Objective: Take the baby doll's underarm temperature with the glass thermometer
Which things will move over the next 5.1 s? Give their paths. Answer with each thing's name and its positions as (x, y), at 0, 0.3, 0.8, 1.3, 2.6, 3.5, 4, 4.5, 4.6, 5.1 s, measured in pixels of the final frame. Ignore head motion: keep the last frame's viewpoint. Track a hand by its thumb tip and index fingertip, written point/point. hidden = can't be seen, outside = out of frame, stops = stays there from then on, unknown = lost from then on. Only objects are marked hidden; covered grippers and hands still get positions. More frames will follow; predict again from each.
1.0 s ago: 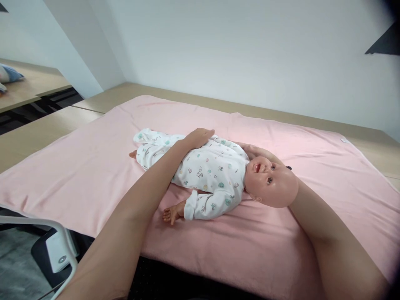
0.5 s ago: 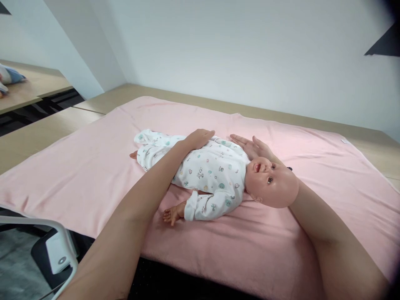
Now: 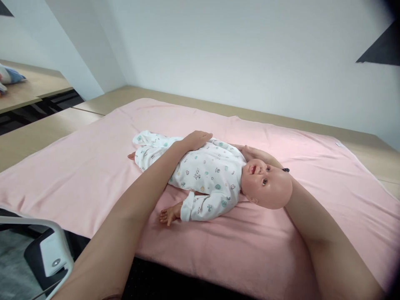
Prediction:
glass thermometer with blue end: hidden hidden hidden hidden (235, 152) (236, 151) (256, 106) (259, 97) (263, 97) (265, 99)
white patterned baby shirt: (211, 172) (211, 172) (207, 172) (205, 180) (208, 179) (208, 180) (210, 183) stops
left hand: (212, 135)/(206, 144) (209, 137)/(207, 128) (185, 160)/(187, 160) (158, 187)/(155, 182) (199, 142)/(194, 131) (207, 134)/(204, 132) (214, 115)/(218, 101) (211, 94)/(214, 93) (212, 91)/(213, 92) (216, 89)/(217, 96)
right hand: (244, 155)/(227, 161) (251, 149)/(234, 142) (245, 181)/(233, 174) (272, 237)/(243, 221) (245, 147)/(241, 135) (239, 156)/(235, 154) (288, 110)/(290, 100) (303, 108)/(312, 96) (311, 106)/(312, 99) (319, 104)/(308, 100)

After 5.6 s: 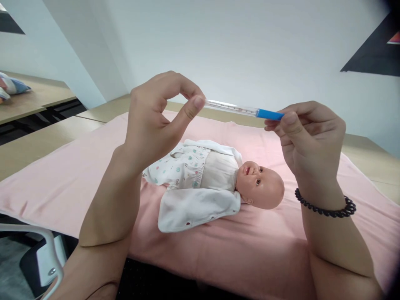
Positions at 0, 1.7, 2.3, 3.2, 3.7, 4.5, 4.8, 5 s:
glass thermometer with blue end: (244, 111) (379, 108) (264, 132) (365, 103) (255, 129) (242, 131) (239, 145) (239, 151)
right hand: (284, 119)/(278, 117) (345, 110)/(335, 108) (297, 124)/(295, 122) (337, 105)/(328, 108) (302, 119)/(303, 119) (262, 130)/(265, 130) (250, 143)/(256, 144) (250, 148)/(254, 147)

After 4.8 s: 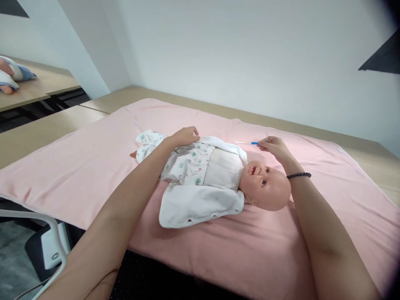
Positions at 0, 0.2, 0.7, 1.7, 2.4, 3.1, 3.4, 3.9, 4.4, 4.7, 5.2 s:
left hand: (199, 139)/(197, 138) (197, 139)/(199, 135) (201, 132)/(209, 127) (189, 190)/(187, 185) (188, 162)/(185, 169) (235, 176)/(233, 172) (233, 175)/(231, 172) (235, 172)/(236, 171) (236, 171)/(237, 170) (238, 173)/(236, 170) (235, 171)/(237, 170)
right hand: (256, 142)/(262, 144) (255, 147)/(260, 146) (253, 139)/(242, 145) (213, 211)/(211, 211) (235, 171)/(234, 172) (246, 169)/(246, 174) (245, 169)/(243, 172) (243, 168)/(244, 171) (242, 169)/(243, 170) stops

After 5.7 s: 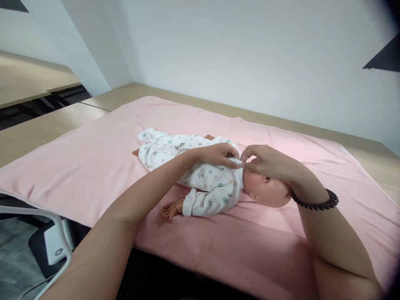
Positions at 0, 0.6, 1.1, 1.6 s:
right hand: (244, 165)/(243, 166) (248, 165)/(243, 165) (248, 166)/(246, 172) (245, 167)/(245, 158)

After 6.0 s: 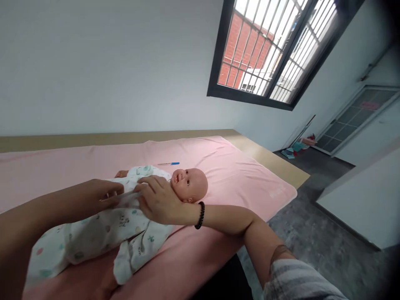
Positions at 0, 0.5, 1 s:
right hand: (137, 197)/(133, 191) (125, 216)/(120, 205) (133, 221)/(119, 215)

